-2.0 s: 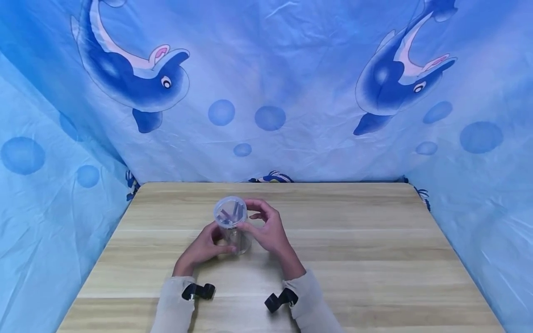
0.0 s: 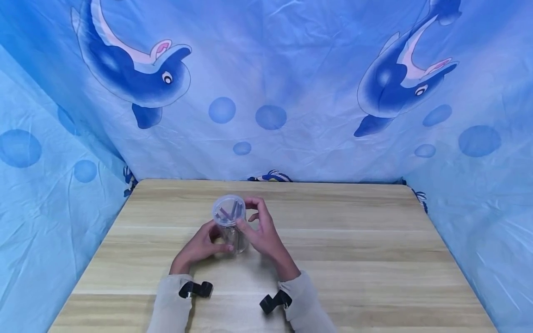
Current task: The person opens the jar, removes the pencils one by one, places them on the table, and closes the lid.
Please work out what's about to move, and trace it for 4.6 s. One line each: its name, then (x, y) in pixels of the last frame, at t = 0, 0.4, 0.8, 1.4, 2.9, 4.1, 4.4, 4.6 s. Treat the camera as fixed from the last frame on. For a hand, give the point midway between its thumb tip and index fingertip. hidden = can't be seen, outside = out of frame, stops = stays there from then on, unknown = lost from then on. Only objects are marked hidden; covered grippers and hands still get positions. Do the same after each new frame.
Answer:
translucent round jar lid: (229, 210) (229, 210) (230, 209) (240, 202) (248, 277) (238, 272) stops
right hand: (234, 211) (231, 212) (228, 211) (240, 205) (246, 275) (246, 257) (242, 231) (233, 224)

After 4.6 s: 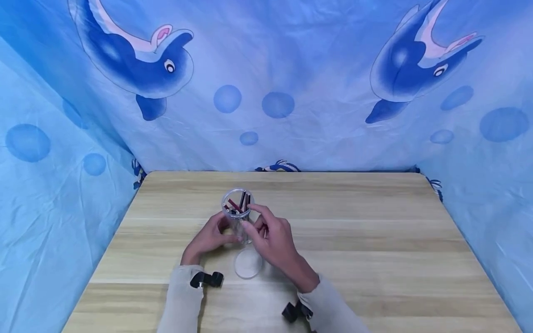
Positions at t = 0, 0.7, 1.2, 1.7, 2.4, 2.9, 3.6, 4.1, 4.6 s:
right hand: (241, 217) (230, 217) (230, 216) (227, 217) (225, 217) (226, 213) (227, 211) (231, 207) (243, 201)

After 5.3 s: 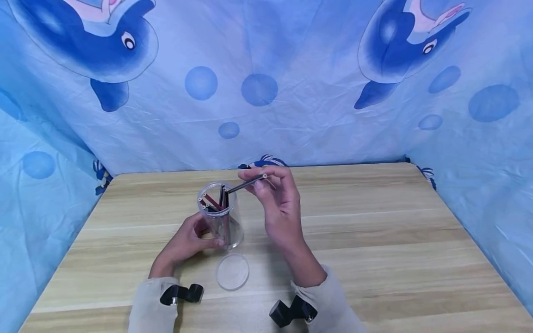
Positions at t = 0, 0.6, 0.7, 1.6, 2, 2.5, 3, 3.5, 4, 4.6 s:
black striped pencil: (247, 184) (255, 179) (257, 179) (278, 183) (270, 193) (264, 205) (262, 211) (258, 229) (254, 240) (257, 246)
right hand: (252, 178) (269, 170) (273, 170) (303, 154) (282, 157) (267, 166) (261, 175) (250, 191) (247, 208) (248, 216)

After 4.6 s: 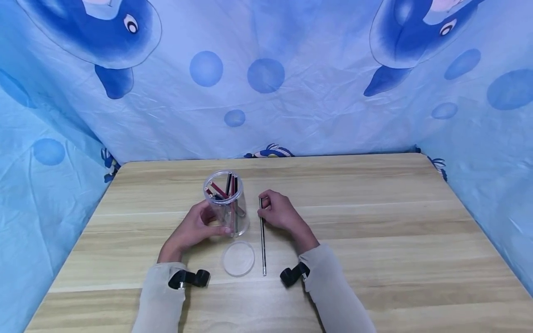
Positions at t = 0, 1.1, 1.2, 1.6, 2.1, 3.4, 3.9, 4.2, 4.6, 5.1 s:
black striped pencil: (262, 236) (264, 236) (264, 236) (264, 237) (272, 243) stops
right hand: (254, 206) (257, 205) (257, 205) (255, 205) (258, 192) (232, 173) (218, 182) (219, 185) (220, 184) (222, 178)

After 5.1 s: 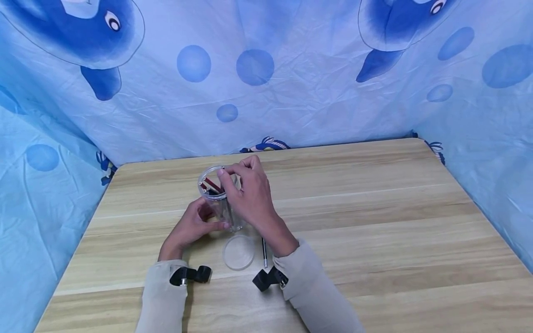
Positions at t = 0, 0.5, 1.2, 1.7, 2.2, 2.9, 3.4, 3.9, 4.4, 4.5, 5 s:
black striped pencil: hidden (227, 181) (232, 186) (232, 184) (233, 179) (240, 171) (247, 166) (262, 159) (274, 153) (278, 152) (281, 165)
right hand: (214, 173) (217, 169) (225, 161) (226, 160) (229, 154) (244, 146) (259, 140) (287, 135) (306, 128) (309, 127) (298, 127)

